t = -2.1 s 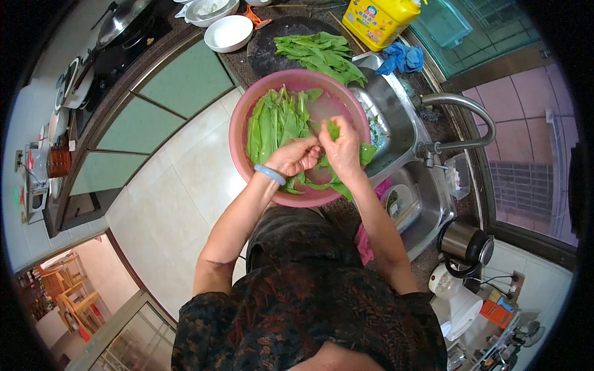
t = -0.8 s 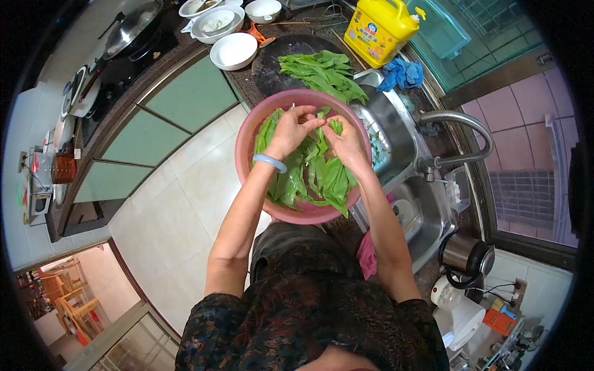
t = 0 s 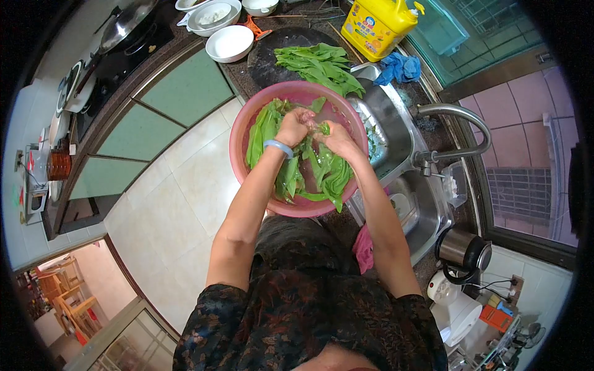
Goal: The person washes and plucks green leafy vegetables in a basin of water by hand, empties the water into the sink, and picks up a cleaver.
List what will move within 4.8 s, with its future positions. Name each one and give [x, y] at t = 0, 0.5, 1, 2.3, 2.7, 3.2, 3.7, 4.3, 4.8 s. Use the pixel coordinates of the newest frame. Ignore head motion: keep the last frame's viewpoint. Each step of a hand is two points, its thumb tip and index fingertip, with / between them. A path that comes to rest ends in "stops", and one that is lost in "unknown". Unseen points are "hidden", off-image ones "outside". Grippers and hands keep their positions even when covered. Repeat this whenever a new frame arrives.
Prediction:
bunch of green leaves: [332, 165] [334, 165] [335, 166] [404, 124] [340, 153] [339, 151] [340, 154] [348, 159] [341, 158]
left hand: [315, 126]/[315, 116] [313, 125]/[315, 113] [313, 129]/[316, 117] [336, 148]/[338, 145] [316, 144]/[297, 139] [312, 149]/[302, 140] [302, 155]/[287, 158] [308, 111]/[304, 116] [309, 112]/[307, 115]
right hand: [315, 134]/[320, 126] [319, 134]/[320, 133] [318, 135]/[319, 133] [421, 75]/[417, 76] [319, 119]/[324, 112] [310, 111]/[314, 107] [314, 123]/[316, 120] [318, 125]/[321, 117] [313, 129]/[313, 123]

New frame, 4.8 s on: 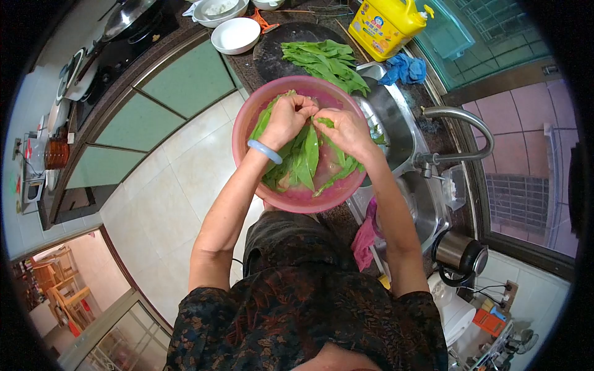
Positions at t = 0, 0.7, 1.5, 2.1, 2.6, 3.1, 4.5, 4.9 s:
bunch of green leaves: [345, 156] [345, 156] [351, 156] [337, 164] [334, 163] [335, 161] [337, 158] [342, 151]
left hand: [315, 107]/[313, 110] [312, 109]/[314, 109] [302, 108]/[306, 107] [307, 109]/[309, 107] [310, 112]/[310, 112] [310, 115]/[312, 115] [309, 125]/[312, 123] [299, 113]/[304, 112]
right hand: [318, 125]/[318, 118] [315, 120]/[321, 115] [328, 133]/[329, 128] [311, 134]/[314, 129] [312, 136]/[316, 130] [315, 133]/[313, 128] [315, 130]/[319, 127] [336, 117]/[334, 115]

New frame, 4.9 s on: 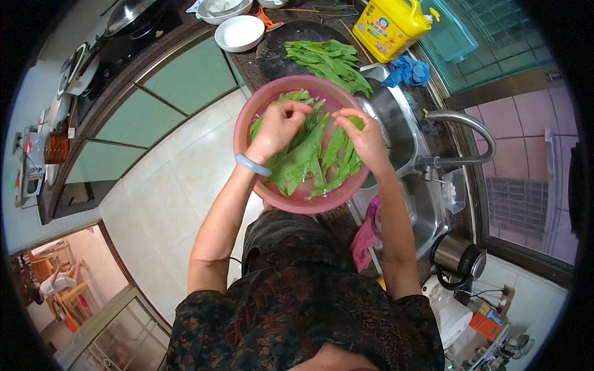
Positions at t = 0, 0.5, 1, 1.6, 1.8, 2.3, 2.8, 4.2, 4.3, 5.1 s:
bunch of green leaves: [343, 152] [343, 156] [342, 148] [369, 50] [326, 50] [334, 60] [334, 60] [334, 60] hidden hidden
left hand: [301, 113]/[307, 113] [315, 125]/[314, 129] [315, 132]/[316, 137] [367, 180]/[369, 175] [372, 197]/[376, 189] [371, 197]/[378, 190] [342, 193]/[350, 189] [317, 112]/[319, 111] [323, 113]/[323, 112] [334, 127]/[331, 130]
right hand: [339, 118]/[337, 116] [327, 131]/[325, 124] [342, 110]/[341, 110] [337, 12]/[351, 8] [293, 32]/[308, 23] [306, 16]/[315, 10] [329, 117]/[333, 110] [322, 152]/[325, 139] [325, 148]/[326, 136] [338, 125]/[333, 121]

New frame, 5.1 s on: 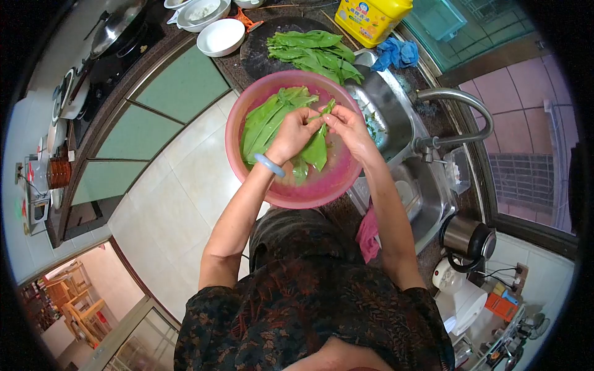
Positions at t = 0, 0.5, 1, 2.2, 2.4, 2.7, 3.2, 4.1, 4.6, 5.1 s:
bunch of long green leaves: [317, 141] [327, 136] [345, 137] [333, 160] [334, 164] [332, 163] [338, 177] [321, 151] [323, 141] [328, 130]
left hand: [323, 118]/[320, 122] [327, 156]/[323, 156] [311, 128]/[313, 124] [305, 153]/[307, 143] [302, 158]/[302, 146] [307, 142]/[308, 135] [374, 102]/[370, 95] [316, 131]/[317, 138] [327, 121]/[322, 126] [315, 146]/[324, 143]
right hand: [326, 116]/[321, 112] [339, 99]/[332, 91] [331, 107]/[325, 104] [312, 154]/[311, 150] [309, 161]/[312, 158] [316, 143]/[319, 145] [340, 139]/[339, 141] [330, 120]/[330, 119] [333, 110]/[332, 107] [344, 93]/[344, 91]

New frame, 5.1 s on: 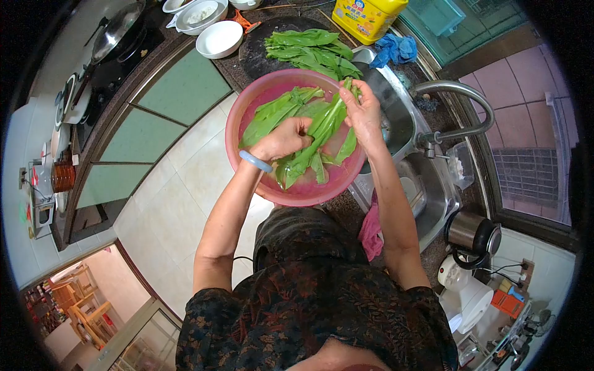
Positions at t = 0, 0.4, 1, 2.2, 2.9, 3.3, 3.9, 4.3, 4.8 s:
bunch of long green leaves: [327, 126] [330, 128] [328, 153] [319, 160] [321, 160] [342, 150] [351, 162] [334, 167] [331, 158]
left hand: [315, 143]/[323, 139] [320, 144]/[318, 139] [313, 179]/[303, 171] [307, 133]/[310, 122] [302, 150]/[304, 134] [313, 149]/[315, 134] [324, 83]/[323, 70] [402, 121]/[410, 98] [303, 139]/[307, 128]
right hand: [341, 89]/[341, 87] [347, 87]/[346, 84] [321, 119]/[325, 112] [313, 140]/[317, 135] [310, 162]/[315, 156] [354, 127]/[354, 124] [356, 116]/[355, 116] [325, 112]/[333, 102] [319, 115]/[320, 114]

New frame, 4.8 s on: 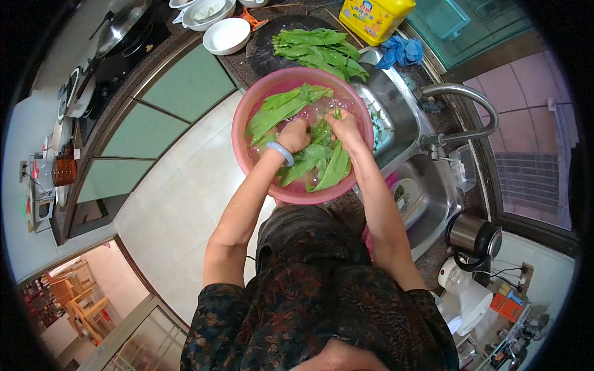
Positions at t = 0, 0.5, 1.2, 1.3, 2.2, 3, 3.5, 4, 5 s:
bunch of long green leaves: [336, 158] [342, 141] [358, 110] [370, 100] [341, 135] [343, 135] [351, 138] [447, 123] [350, 158]
left hand: [309, 138]/[312, 127] [327, 111]/[324, 110] [312, 152]/[315, 152] [304, 156]/[308, 156] [315, 110]/[317, 103] [325, 102]/[321, 90] [341, 110]/[339, 107] [300, 125]/[294, 115] [331, 153]/[330, 143]
right hand: [325, 114]/[326, 113] [329, 104]/[335, 101] [393, 63]/[387, 67] [400, 61]/[394, 64] [325, 119]/[326, 108] [332, 113]/[333, 109] [348, 112]/[347, 113] [504, 126]/[497, 117] [330, 115]/[333, 113]

